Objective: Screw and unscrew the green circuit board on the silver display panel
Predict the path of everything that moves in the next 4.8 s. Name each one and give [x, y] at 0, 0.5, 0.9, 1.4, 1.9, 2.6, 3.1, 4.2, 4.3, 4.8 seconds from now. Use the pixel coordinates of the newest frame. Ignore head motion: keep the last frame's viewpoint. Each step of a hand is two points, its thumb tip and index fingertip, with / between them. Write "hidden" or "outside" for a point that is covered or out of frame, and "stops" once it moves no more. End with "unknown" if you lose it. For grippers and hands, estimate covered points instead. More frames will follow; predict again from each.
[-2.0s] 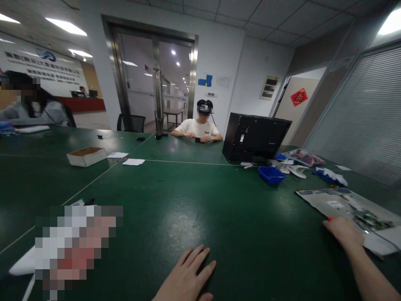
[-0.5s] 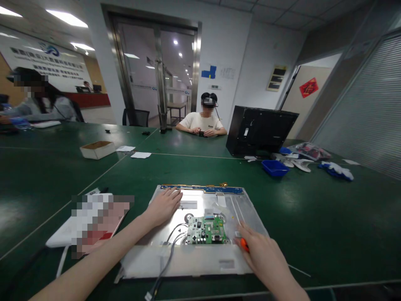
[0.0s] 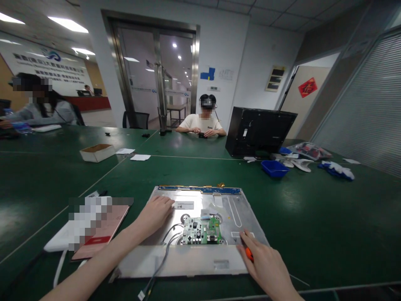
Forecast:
green circuit board: [202, 232] [202, 232] [202, 232] [202, 232] [202, 232] [202, 232] [202, 232] [200, 211] [201, 212] [200, 230]
orange and black screwdriver: [249, 254] [241, 246] [246, 203] [241, 199] [244, 195] [202, 202] [201, 202] [225, 209] [225, 211] [228, 243]
left hand: [172, 208]/[176, 208] [175, 226]/[178, 229] [175, 213]/[178, 215] [179, 204]/[181, 205] [181, 204]/[185, 202] [182, 206]/[184, 207] [181, 207]/[182, 206] [181, 215]/[182, 217] [182, 215]/[183, 217] [184, 224]/[186, 218]
right hand: [242, 247]/[239, 233] [242, 240]/[234, 239] [246, 205]/[239, 200] [240, 199]/[237, 200] [240, 198]/[237, 196] [201, 204]/[200, 204] [196, 207]/[192, 203] [217, 210]/[218, 216] [217, 210]/[219, 217] [223, 240]/[213, 228]

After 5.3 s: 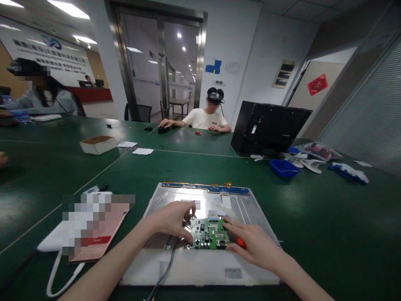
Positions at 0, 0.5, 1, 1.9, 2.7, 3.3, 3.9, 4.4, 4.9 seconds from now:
orange and black screwdriver: [241, 242] [262, 228] [247, 229] [246, 229] [224, 207] stops
left hand: [193, 244]/[193, 219] [195, 242]/[192, 218] [196, 210]/[187, 216] [187, 207]/[188, 206] [191, 210]/[190, 212] [193, 213]/[194, 214] [192, 213]/[194, 214] [193, 214]/[194, 216] [193, 217]/[195, 218]
right hand: [230, 249]/[221, 225] [258, 200]/[241, 207] [247, 204]/[240, 221] [248, 204]/[240, 221] [229, 186]/[222, 198] [227, 186]/[221, 198] [227, 186]/[220, 199] [228, 186]/[221, 198] [229, 184]/[222, 195]

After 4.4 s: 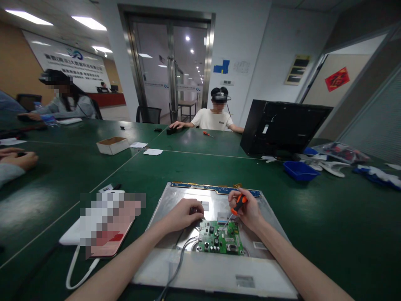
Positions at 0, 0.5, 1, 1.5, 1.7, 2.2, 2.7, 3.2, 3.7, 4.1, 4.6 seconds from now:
orange and black screwdriver: [235, 210] [236, 209] [219, 189] [212, 193] [210, 198] stops
right hand: [239, 188]/[232, 201] [240, 186]/[233, 198] [218, 185]/[220, 188] [208, 199]/[207, 188] [206, 200]/[205, 186] [204, 200]/[202, 189] [204, 201]/[203, 194] [206, 201]/[201, 193] [206, 202]/[202, 193] [204, 201]/[204, 194] [204, 199]/[206, 193]

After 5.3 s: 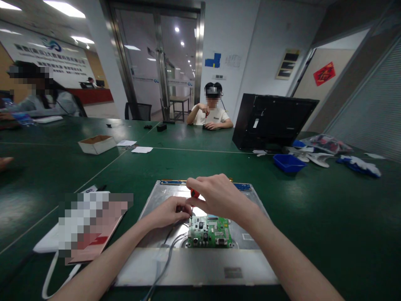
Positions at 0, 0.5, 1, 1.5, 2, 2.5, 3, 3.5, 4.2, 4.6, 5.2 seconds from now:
right hand: [191, 199]/[193, 193] [192, 197]/[194, 191] [196, 196]/[195, 191] [198, 198]/[196, 192] [196, 198]/[194, 193] [200, 201]/[195, 194] [199, 200]/[195, 195] [199, 201]/[197, 195] stops

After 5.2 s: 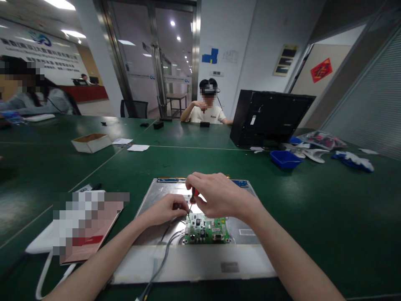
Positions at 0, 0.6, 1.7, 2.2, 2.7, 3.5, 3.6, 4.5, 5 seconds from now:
right hand: [196, 199]/[191, 192] [195, 199]/[189, 194] [187, 193]/[189, 188] [189, 193]/[188, 188] [192, 196]/[188, 190] [187, 195]/[187, 188] [184, 194]/[188, 187] [189, 195]/[185, 189] [188, 197]/[185, 191]

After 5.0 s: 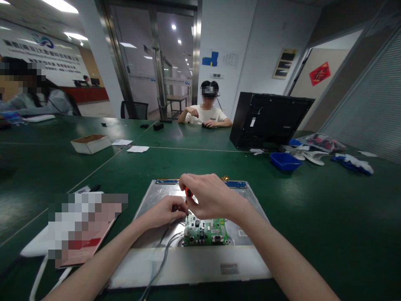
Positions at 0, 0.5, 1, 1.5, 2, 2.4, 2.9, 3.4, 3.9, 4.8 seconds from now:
right hand: [188, 199]/[185, 193] [185, 196]/[189, 190] [183, 192]/[190, 185] [177, 192]/[188, 189] [189, 196]/[187, 190] [185, 193]/[189, 188] [184, 195]/[191, 190] [189, 202]/[187, 192] [192, 198]/[189, 190] [183, 200]/[186, 190]

